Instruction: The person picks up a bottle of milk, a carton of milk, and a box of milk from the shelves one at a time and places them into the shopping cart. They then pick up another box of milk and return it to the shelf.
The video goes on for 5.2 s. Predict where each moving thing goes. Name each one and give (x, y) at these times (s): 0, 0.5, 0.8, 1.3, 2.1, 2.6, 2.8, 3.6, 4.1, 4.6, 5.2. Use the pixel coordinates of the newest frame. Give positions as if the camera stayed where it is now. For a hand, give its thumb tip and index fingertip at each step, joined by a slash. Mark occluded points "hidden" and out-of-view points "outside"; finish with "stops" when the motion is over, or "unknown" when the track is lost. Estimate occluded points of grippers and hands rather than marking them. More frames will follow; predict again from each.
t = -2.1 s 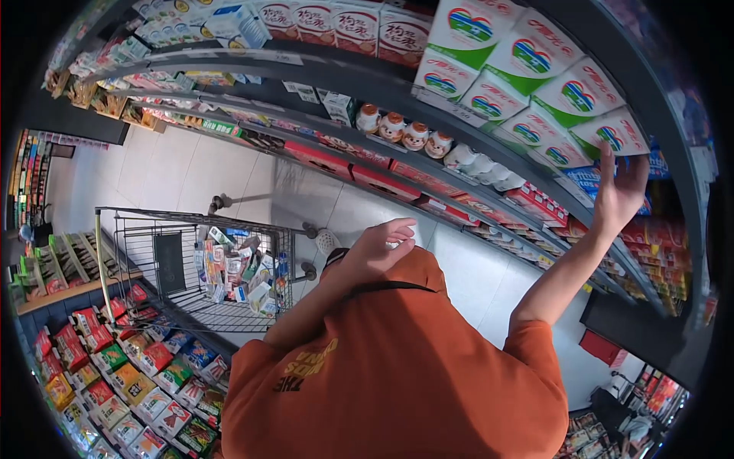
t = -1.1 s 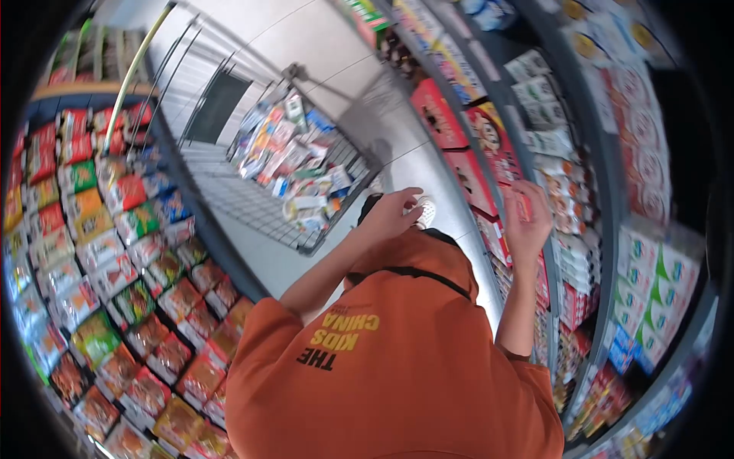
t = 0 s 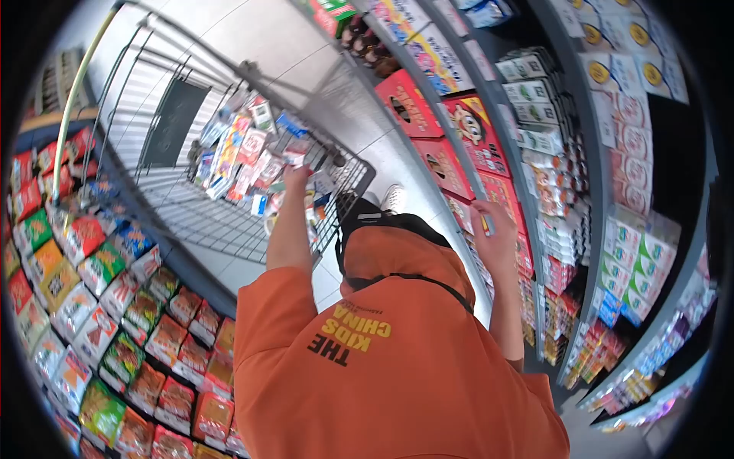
white and dark green milk carton: (297, 160) (294, 190) (355, 189) (485, 193) (490, 198) (493, 185) (525, 141) (532, 141) (541, 141) stops
white and blue pure milk carton: hidden hidden hidden hidden hidden hidden hidden hidden hidden (300, 228) (347, 195)
left hand: (308, 163)/(297, 160) (294, 190)/(292, 181) (343, 219)/(320, 179) (464, 210)/(456, 162) (502, 152)/(497, 142) (488, 205)/(482, 176) (472, 179)/(464, 152) (349, 192)/(338, 182) (312, 220)/(301, 215) (317, 231)/(286, 226) (360, 202)/(333, 181)
right hand: (476, 211)/(479, 206) (461, 216)/(464, 208) (428, 208)/(425, 185) (511, 189)/(505, 174) (498, 210)/(497, 181) (519, 196)/(519, 171) (540, 156)/(551, 143) (543, 123)/(555, 110) (519, 155)/(523, 147) (500, 162)/(501, 155) (414, 235)/(418, 188)

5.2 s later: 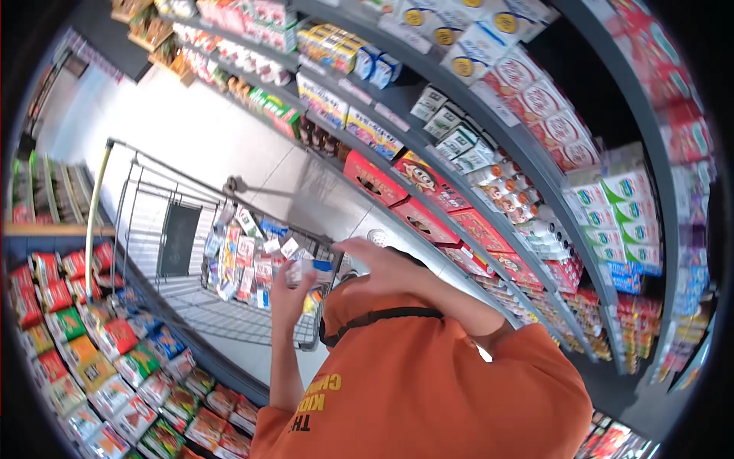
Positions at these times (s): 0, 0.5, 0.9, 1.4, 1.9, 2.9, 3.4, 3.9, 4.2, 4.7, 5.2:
wire shopping cart: (224, 252) (224, 252) (224, 252) (224, 252) (224, 252) (216, 253) (214, 253) (209, 248) (207, 240) (206, 224) (201, 200)
white and blue pure milk carton: (303, 271) (456, 251) (507, 254) (513, 242) (448, 238) outside outside outside outside outside outside
left hand: (310, 273)/(293, 263) (440, 273)/(442, 218) (491, 278)/(500, 225) (506, 266)/(518, 226) (452, 263)/(442, 218) (250, 327)/(233, 335) (248, 327)/(237, 326) (240, 319)/(231, 316) (240, 314)/(231, 312) (239, 298)/(227, 296) (233, 273)/(221, 281)
right hand: (348, 286)/(339, 249) (469, 250)/(460, 236) (524, 258)/(510, 236) (528, 241)/(509, 227) (468, 235)/(451, 226) outside outside outside outside outside (315, 214)/(303, 201)

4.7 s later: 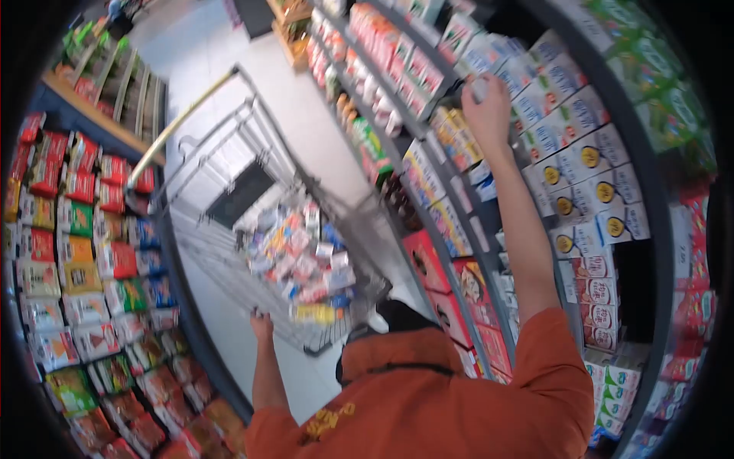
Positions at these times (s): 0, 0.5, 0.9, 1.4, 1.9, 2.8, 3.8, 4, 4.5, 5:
wire shopping cart: (270, 233) (282, 216) (289, 197) (286, 170) (282, 153) (279, 138) stops
white milk carton with yellow 3.9 badge: hidden hidden hidden hidden hidden hidden (354, 165) (369, 173) (381, 161) (395, 197)
left hand: (267, 311)/(255, 302) (273, 289)/(257, 288) (302, 292)/(307, 302) (294, 269)/(297, 281) (284, 251)/(285, 261) (294, 199)/(294, 194) (324, 126)/(333, 108) (347, 115)/(354, 108) (364, 106)/(396, 117) (408, 143)/(429, 152)
right hand: (467, 88)/(481, 78) (377, 283)/(372, 266) (383, 253)/(371, 239) (376, 234)/(365, 219) (365, 220)/(357, 207) (370, 203)/(372, 194) (374, 133)/(339, 144) (362, 162)/(364, 151) (375, 160)/(406, 129) (412, 167)/(413, 149)

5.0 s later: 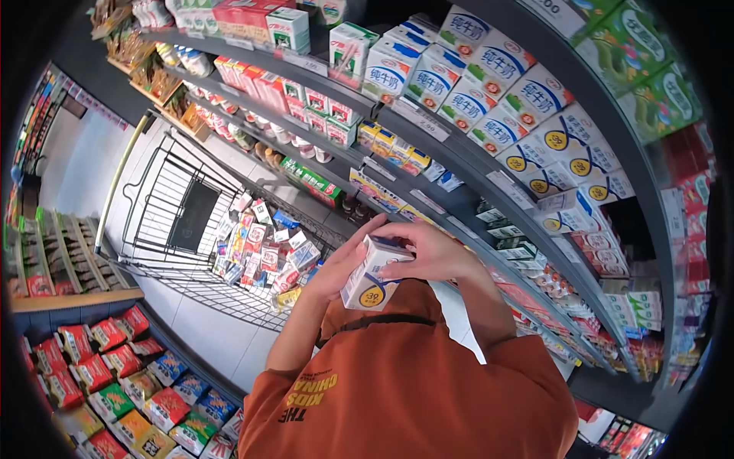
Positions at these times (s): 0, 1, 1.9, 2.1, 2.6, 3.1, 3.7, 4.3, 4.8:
white milk carton with yellow 3.9 badge: (375, 274) (574, 223) (548, 190) stops
white and blue pure milk carton: (304, 255) (304, 255) (304, 255) (304, 255) (304, 255) (304, 256) (349, 264) (414, 223) (431, 84)
left hand: (365, 243)/(385, 221) (405, 255)/(413, 250) (377, 258)/(383, 251) (359, 264)/(365, 260) (318, 272)/(309, 264) (312, 266)/(299, 253) (312, 257)/(344, 255) (364, 241)/(389, 245) (365, 260)/(380, 255)
right hand: (384, 274)/(372, 241) (588, 245)/(614, 217) (568, 199)/(578, 176) (545, 216)/(552, 199) (461, 228)/(462, 216) (473, 253)/(472, 245) (352, 258)/(349, 233) (421, 228)/(432, 194) (428, 87)/(441, 62)

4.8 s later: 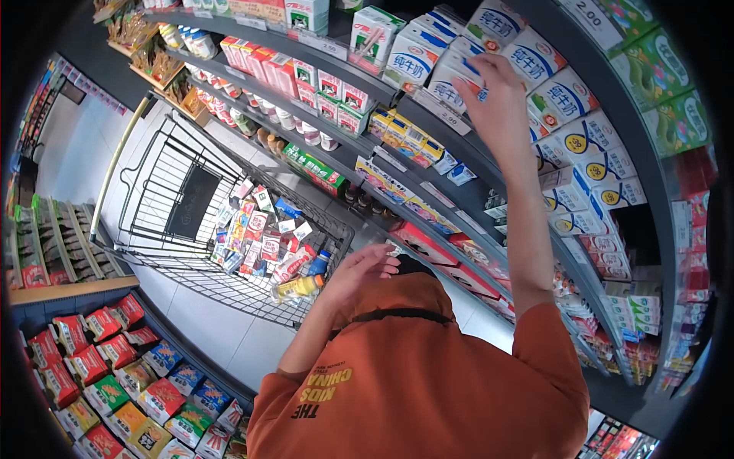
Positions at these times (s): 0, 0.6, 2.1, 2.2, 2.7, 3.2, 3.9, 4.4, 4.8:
wire shopping cart: (232, 224) (232, 224) (228, 225) (229, 227) (223, 237) (226, 236) (243, 237) (240, 235) (231, 230)
left hand: (379, 253)/(393, 248) (346, 249)/(356, 244) (317, 320)/(311, 305) (318, 320)/(315, 307) (319, 320)/(316, 306) (319, 320)/(316, 305) (330, 319)/(316, 302) (318, 299)/(304, 293) (259, 274)/(254, 281)
right hand: (458, 79)/(472, 55) (464, 95)/(469, 72) (423, 179)/(423, 172) (422, 181)/(423, 173) (407, 194)/(409, 187) (392, 197)/(391, 188) (419, 203)/(416, 195) (426, 200)/(422, 194) (378, 206)/(378, 201)

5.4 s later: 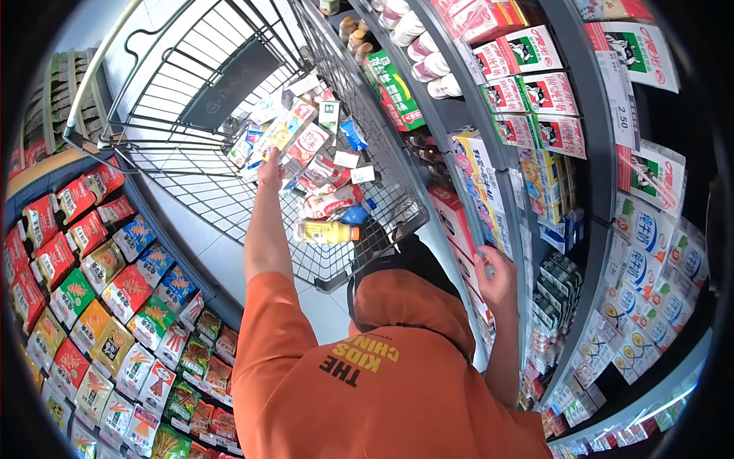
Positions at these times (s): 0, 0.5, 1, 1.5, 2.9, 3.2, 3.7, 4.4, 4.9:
yellow cartoon milk multipack: (282, 133) (260, 156) (448, 277) (473, 264) (471, 165) stops
left hand: (278, 153)/(272, 150) (244, 187)/(238, 188) (441, 287)/(437, 268) (502, 299)/(491, 270) (382, 286)/(367, 271) (372, 298)/(355, 286) (386, 305)/(368, 292) (377, 306)/(361, 295) (362, 295)/(331, 289)
right hand: (480, 258)/(483, 249) (470, 255)/(473, 244) (469, 310)/(462, 285) (506, 302)/(502, 283) (503, 263)/(507, 259) (496, 267)/(498, 264) (494, 277)/(494, 274) (488, 275)/(489, 271) (486, 269)/(487, 263)

